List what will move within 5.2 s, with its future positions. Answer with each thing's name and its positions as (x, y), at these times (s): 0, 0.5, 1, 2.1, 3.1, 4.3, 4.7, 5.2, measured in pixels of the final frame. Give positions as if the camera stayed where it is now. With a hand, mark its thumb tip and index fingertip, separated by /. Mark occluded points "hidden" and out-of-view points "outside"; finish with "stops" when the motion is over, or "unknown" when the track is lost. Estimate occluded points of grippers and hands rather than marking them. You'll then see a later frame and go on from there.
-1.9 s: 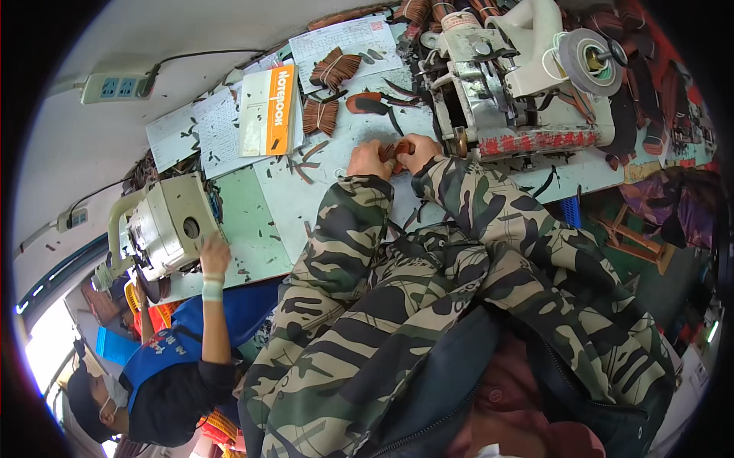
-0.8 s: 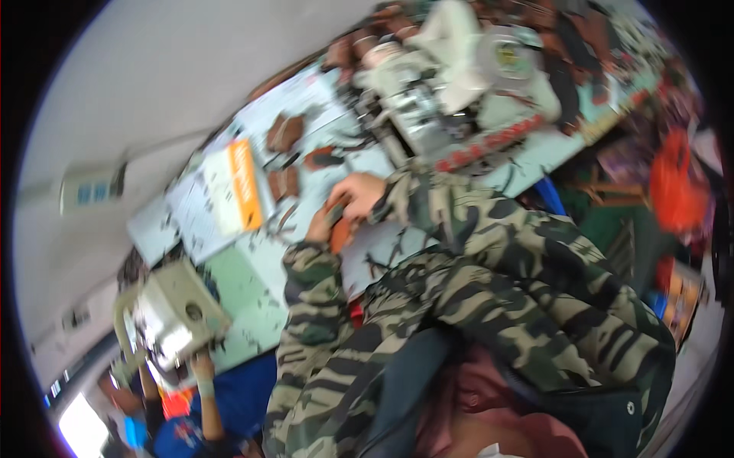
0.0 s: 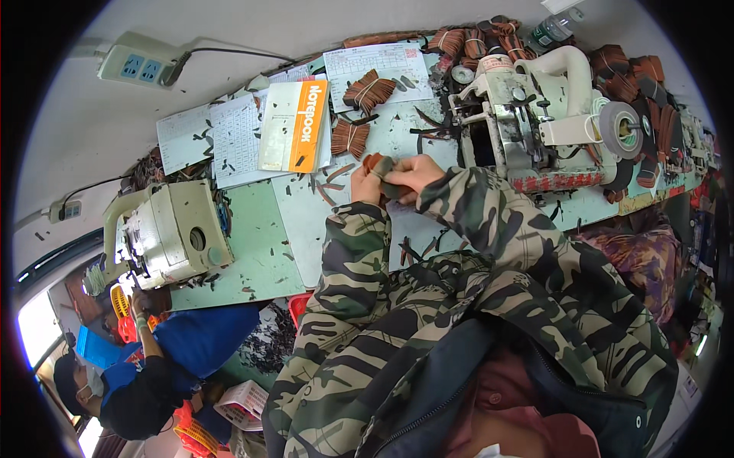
stack of brown leather pieces: (376, 167) (445, 183) (567, 197) (640, 172) (634, 157) (583, 186) (575, 173) (568, 175)
left hand: (380, 155)/(385, 159) (448, 164)/(453, 182) (573, 184)/(565, 201) (641, 170)/(631, 160) (636, 152)/(627, 144) (588, 170)/(581, 180) (574, 155)/(565, 163) (568, 160)/(563, 173)
right hand: (386, 175)/(388, 181) (461, 192)/(461, 173) (577, 209)/(582, 206) (648, 179)/(642, 162) (640, 171)/(646, 160) (590, 181)/(583, 177) (590, 166)/(588, 154) (592, 170)/(588, 162)

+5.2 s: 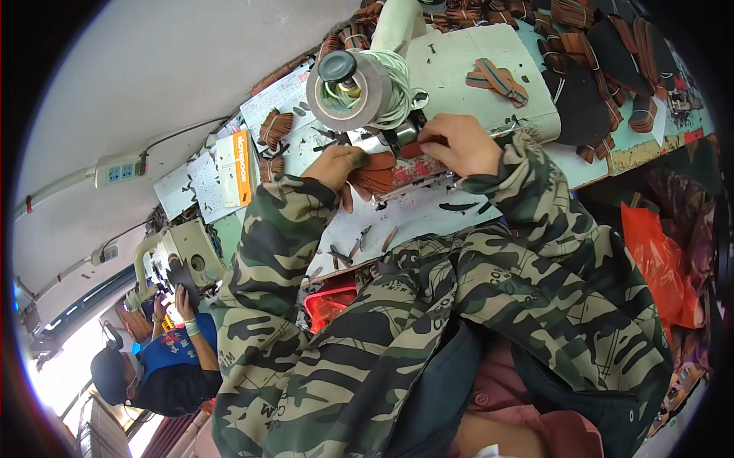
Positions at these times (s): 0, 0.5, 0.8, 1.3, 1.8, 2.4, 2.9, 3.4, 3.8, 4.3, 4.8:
stack of brown leather pieces: (376, 172) (386, 162) (380, 165) (393, 164) (419, 152) (416, 150) (413, 155) (411, 153) (422, 148) (478, 112) (486, 140)
left hand: (365, 157)/(376, 171) (370, 139)/(383, 145) (361, 145)/(372, 150) (372, 149)/(385, 153) (367, 142)/(378, 149) (360, 148)/(369, 157) (364, 142)/(374, 150) (371, 147)/(382, 156) (383, 144)/(386, 151) (483, 127)/(456, 74) (493, 145)/(483, 135)
right hand: (428, 149)/(424, 140) (435, 148)/(429, 139) (439, 153)/(429, 139) (425, 147)/(420, 134) (441, 148)/(435, 139) (434, 142)/(429, 127) (431, 152)/(423, 142) (428, 150)/(421, 136) (435, 149)/(427, 136) (490, 118)/(491, 104) (488, 144)/(493, 118)

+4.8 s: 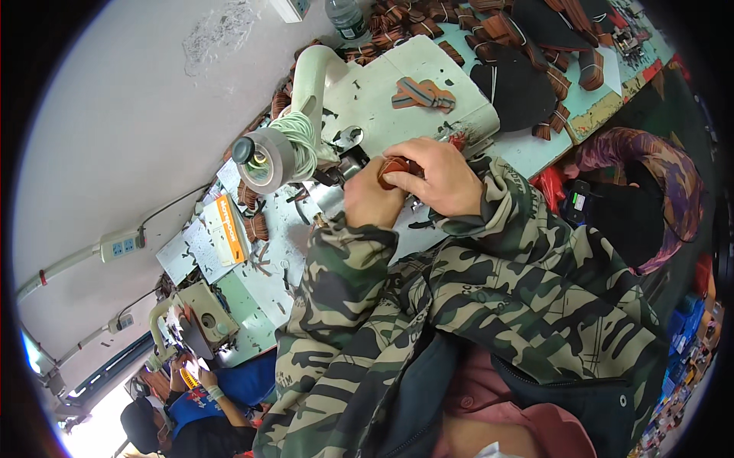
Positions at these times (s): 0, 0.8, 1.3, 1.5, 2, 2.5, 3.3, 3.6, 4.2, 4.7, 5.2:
stack of brown leather pieces: (396, 172) (360, 216) (330, 219) (341, 221) (345, 208) (339, 208) (351, 205) (355, 199) (372, 184) (375, 188) (393, 123)
left hand: (407, 173)/(398, 166) (330, 222)/(347, 214) (306, 218)/(320, 226) (316, 215)/(328, 226) (316, 208)/(331, 214) (306, 203)/(321, 205) (318, 203)/(331, 207) (320, 200)/(336, 206) (310, 203)/(323, 205) (309, 210)/(322, 212) (338, 229)/(347, 234)
right hand: (391, 177)/(393, 150) (354, 214)/(360, 207) (347, 195)/(351, 187) (347, 195)/(349, 184) (347, 192)/(343, 184) (361, 195)/(353, 184) (353, 200)/(341, 189) (355, 200)/(342, 188) (371, 194)/(361, 174) (371, 198)/(364, 185) (390, 143)/(386, 118)

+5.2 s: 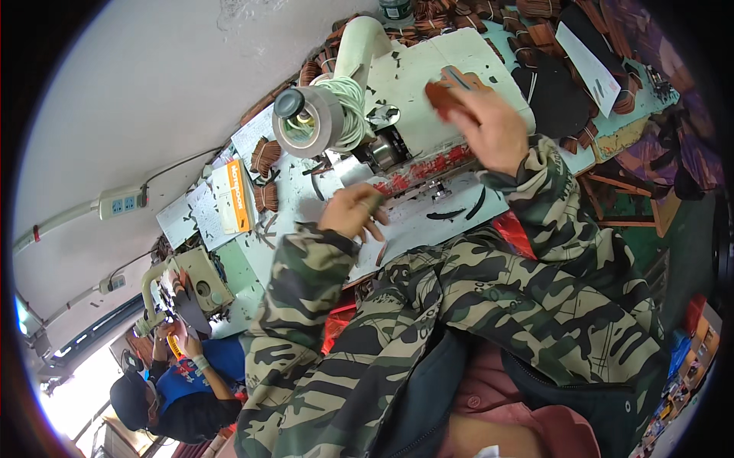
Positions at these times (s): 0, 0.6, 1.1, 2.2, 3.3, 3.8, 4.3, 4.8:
stack of brown leather pieces: (446, 102) (461, 106) stops
bundle of brown leather pieces: (266, 197) (259, 200) (274, 273) hidden hidden hidden (305, 218) (313, 207)
left hand: (377, 196)/(384, 203) (263, 203)/(255, 203) (288, 267)/(281, 260) (236, 227)/(232, 223) (285, 147)/(244, 86) (264, 208)/(242, 185) (284, 256)/(265, 241) (292, 247)/(280, 236)
right hand: (454, 118)/(454, 92) (406, 179)/(404, 150) (274, 252)/(279, 259) (301, 236)/(292, 214) (308, 236)/(302, 219) (306, 239)/(291, 212) (295, 248)/(276, 222) (305, 242)/(295, 228)

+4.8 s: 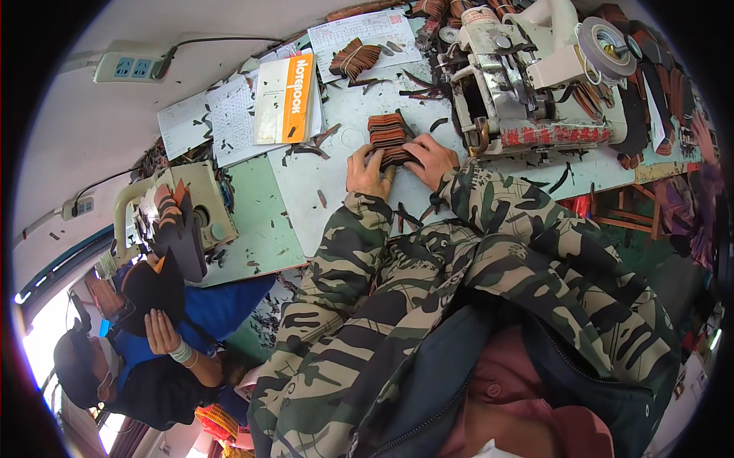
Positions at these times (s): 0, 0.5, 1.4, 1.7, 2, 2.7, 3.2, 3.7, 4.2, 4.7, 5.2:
small stack of brown leather pieces: hidden (402, 185) (630, 141) (629, 147) (622, 136) (620, 152) (616, 139) (621, 138) (614, 133) (617, 126) (626, 134)
left hand: (390, 170)/(383, 150) (403, 202)/(413, 183) (638, 140)/(620, 137) (613, 116)/(601, 120) (614, 121)/(604, 124) (615, 166)/(615, 144) (611, 142)/(616, 132) (611, 142)/(617, 130) (603, 138)/(612, 114) (610, 132)/(617, 115) (617, 137)/(621, 123)
right hand: (409, 167)/(404, 144) (416, 186)/(403, 169) (630, 154)/(634, 133) (645, 160)/(648, 150) (630, 162)/(639, 151) (629, 158)/(623, 142) (620, 142)/(618, 136) (630, 148)/(624, 130) (621, 141)/(614, 123) (618, 139)/(618, 110) (633, 144)/(630, 122)

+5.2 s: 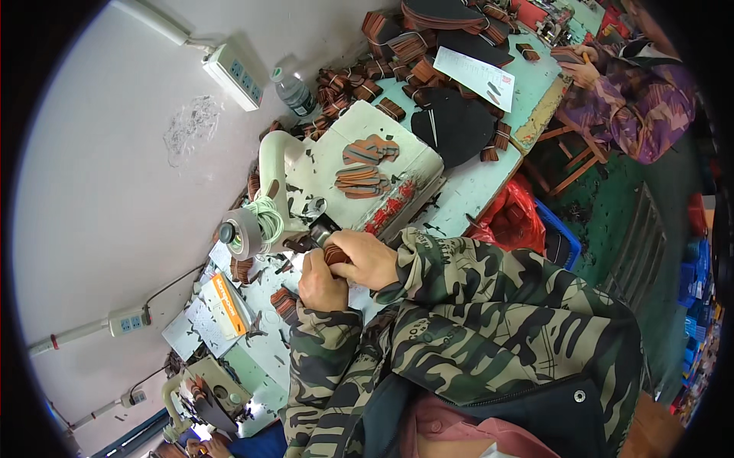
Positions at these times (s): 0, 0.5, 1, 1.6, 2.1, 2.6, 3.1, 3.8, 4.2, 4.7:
small stack of brown leather pieces: (335, 255) (352, 211) (348, 236) (312, 289) (296, 281) (304, 274) (318, 261) (325, 255) (325, 253) (313, 282)
left hand: (336, 261)/(326, 251) (351, 227)/(312, 200) (337, 255)/(333, 224) (294, 286)/(313, 281) (285, 276)/(297, 279) (289, 265)/(301, 268) (287, 271)/(297, 274) (288, 269)/(297, 271) (291, 270)/(298, 273) (336, 282)/(300, 270)
right hand: (335, 267)/(327, 244) (363, 223)/(357, 198) (347, 253)/(337, 235) (313, 279)/(323, 279) (321, 251)/(317, 245) (316, 262)/(308, 253) (323, 252)/(318, 243) (329, 254)/(325, 244) (327, 254)/(324, 246) (314, 291)/(311, 277)

